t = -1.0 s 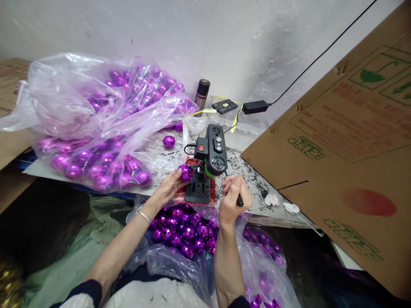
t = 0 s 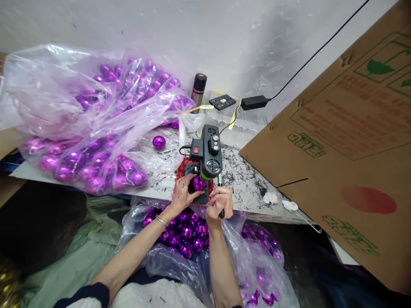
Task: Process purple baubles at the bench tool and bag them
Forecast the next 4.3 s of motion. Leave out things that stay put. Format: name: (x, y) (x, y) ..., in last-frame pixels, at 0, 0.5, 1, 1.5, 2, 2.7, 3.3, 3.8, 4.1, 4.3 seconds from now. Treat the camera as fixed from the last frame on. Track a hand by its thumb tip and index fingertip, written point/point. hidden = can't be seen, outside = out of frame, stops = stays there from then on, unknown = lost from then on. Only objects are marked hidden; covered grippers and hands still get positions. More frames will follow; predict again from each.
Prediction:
purple bauble: (199, 184) (199, 183) (199, 183) (194, 207) hidden hidden hidden hidden hidden hidden
purple bauble: (159, 142) (159, 142) (159, 142) (159, 142) (153, 147) (172, 177) (182, 185) (197, 184) (199, 185) (200, 183)
drill press lever with black grip: (221, 208) (220, 208) (213, 207) (229, 204) (225, 206) (233, 203) (230, 204) (230, 206) stops
left hand: (202, 190)/(196, 176) (201, 189)/(196, 176) (203, 189)/(197, 176) (197, 214)/(197, 196) (158, 136)/(156, 141) (171, 169)/(174, 165) (188, 185)/(183, 174) (200, 190)/(197, 176) stops
right hand: (222, 197)/(209, 203) (221, 199)/(210, 204) (219, 199)/(208, 204) (230, 186)/(216, 199) (224, 190)/(212, 200) (231, 183)/(219, 198) (229, 185)/(216, 200) (228, 187)/(216, 200) (227, 188)/(215, 200) (225, 191)/(213, 201)

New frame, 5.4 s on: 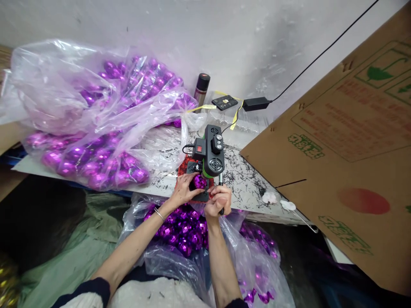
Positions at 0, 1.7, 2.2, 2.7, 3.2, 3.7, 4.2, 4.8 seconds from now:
purple bauble: hidden hidden hidden (170, 129) (171, 156) (194, 180) (200, 182) (200, 182)
large pinkish plastic bag of baubles: (95, 115) hidden (94, 106) (91, 110) stops
drill press lever with black grip: (221, 207) (226, 205) (226, 206) (225, 205) (228, 204) (238, 198) (234, 201) (222, 206)
right hand: (220, 198)/(210, 201) (226, 191)/(214, 200) (225, 192)/(214, 200) (226, 192)/(214, 200) (228, 190)/(215, 199) (238, 179)/(222, 193) (233, 182)/(220, 195) (224, 196)/(211, 201)

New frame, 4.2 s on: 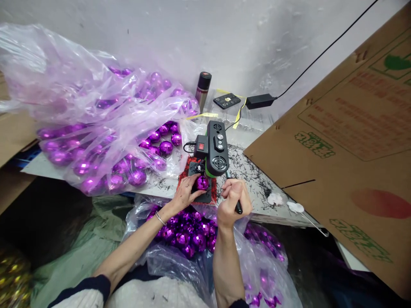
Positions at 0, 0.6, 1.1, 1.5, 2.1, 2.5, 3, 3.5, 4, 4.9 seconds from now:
purple bauble: (166, 149) (166, 149) (166, 149) (166, 149) (166, 149) (169, 144) (195, 181) (199, 181) (202, 183) (202, 183)
drill press lever with black grip: (237, 204) (225, 208) (223, 208) (221, 209) (230, 206) (229, 207) (238, 203) (235, 205) (234, 207) (224, 209)
left hand: (205, 191)/(202, 175) (204, 191)/(200, 175) (204, 191)/(201, 175) (205, 189)/(201, 174) (172, 160)/(174, 151) (172, 150)/(171, 139) (199, 188)/(193, 175) (200, 188)/(197, 173) (207, 190)/(201, 175) (206, 190)/(201, 175)
right hand: (235, 184)/(222, 197) (227, 198)/(213, 203) (225, 199)/(213, 203) (225, 198)/(212, 204) (230, 191)/(217, 202) (230, 192)/(216, 200) (239, 182)/(223, 197) (235, 187)/(220, 198) (233, 190)/(219, 201) (225, 199)/(212, 203)

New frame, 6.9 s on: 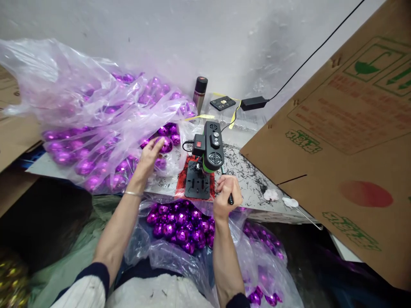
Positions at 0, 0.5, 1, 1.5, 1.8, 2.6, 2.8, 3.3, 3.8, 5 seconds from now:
purple bauble: (164, 145) (194, 178) (199, 179) (200, 181) (200, 181) (202, 180) (201, 180) hidden hidden hidden
purple bauble: (175, 140) (175, 140) (175, 140) (175, 140) (175, 140) (175, 140) (175, 140) (175, 140) (173, 137) (200, 181)
drill press lever with black grip: (230, 197) (231, 196) (230, 198) (222, 201) (222, 202) (219, 201) (233, 196) (226, 198) (226, 199) (231, 196)
left hand: (165, 140)/(165, 140) (194, 177)/(190, 171) (202, 185)/(197, 172) (203, 187)/(198, 174) (203, 187)/(198, 174) (204, 186)/(200, 173) (204, 186)/(199, 173) (178, 150)/(178, 145) (177, 134)/(171, 134) (203, 187)/(198, 173)
right hand: (228, 180)/(216, 192) (228, 180)/(217, 192) (227, 182)/(216, 193) (222, 190)/(211, 196) (223, 192)/(211, 197) (221, 192)/(210, 197) (231, 179)/(218, 191) (225, 184)/(214, 194) (225, 184)/(214, 194) (228, 180)/(216, 192)

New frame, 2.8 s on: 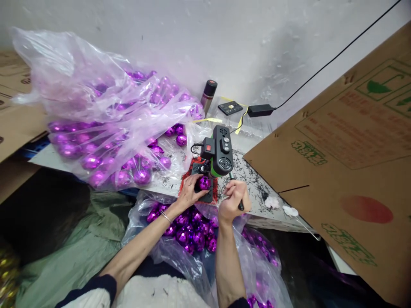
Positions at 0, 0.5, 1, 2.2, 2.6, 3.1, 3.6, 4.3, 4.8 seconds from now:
purple bauble: (181, 140) (181, 140) (179, 137) (203, 183) (204, 184) (205, 185) (205, 184) (203, 199) hidden
drill press lever with black grip: (240, 202) (233, 204) (233, 205) (238, 203) (228, 207) (227, 207) (227, 207) (235, 203) (231, 204)
left hand: (206, 189)/(203, 176) (184, 151)/(184, 146) (184, 135)/(177, 134) (205, 190)/(202, 176) (206, 191)/(203, 177) (206, 191)/(203, 177) (206, 191)/(203, 177) (197, 204)/(198, 190) (166, 151)/(159, 151)
right hand: (239, 186)/(225, 196) (232, 190)/(220, 199) (233, 189)/(220, 198) (237, 186)/(223, 197) (230, 196)/(216, 200) (231, 197)/(216, 202) (230, 198)/(217, 202) (236, 188)/(223, 198) (232, 190)/(220, 199)

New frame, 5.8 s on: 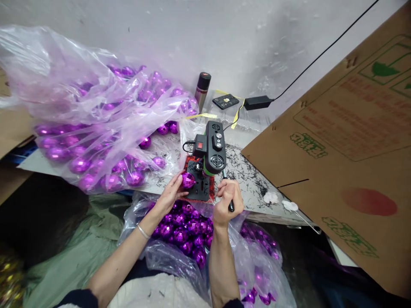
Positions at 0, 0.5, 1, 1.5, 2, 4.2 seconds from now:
purple bauble: (187, 181) (196, 179) (199, 180) (200, 180) (200, 181) hidden
purple bauble: (145, 143) (145, 143) (145, 143) (145, 143) (145, 143) (159, 138)
drill press lever with black grip: (230, 203) (232, 202) (233, 201) (222, 205) (222, 206) (226, 204)
left hand: (184, 175)/(186, 171) (199, 184)/(195, 173) (202, 185)/(200, 172) (202, 187)/(198, 173) (203, 187)/(198, 173) (165, 140)/(162, 136)
right hand: (230, 185)/(217, 197) (230, 184)/(217, 196) (230, 184)/(217, 195) (224, 193)/(212, 200) (223, 196)/(210, 201) (226, 188)/(213, 197)

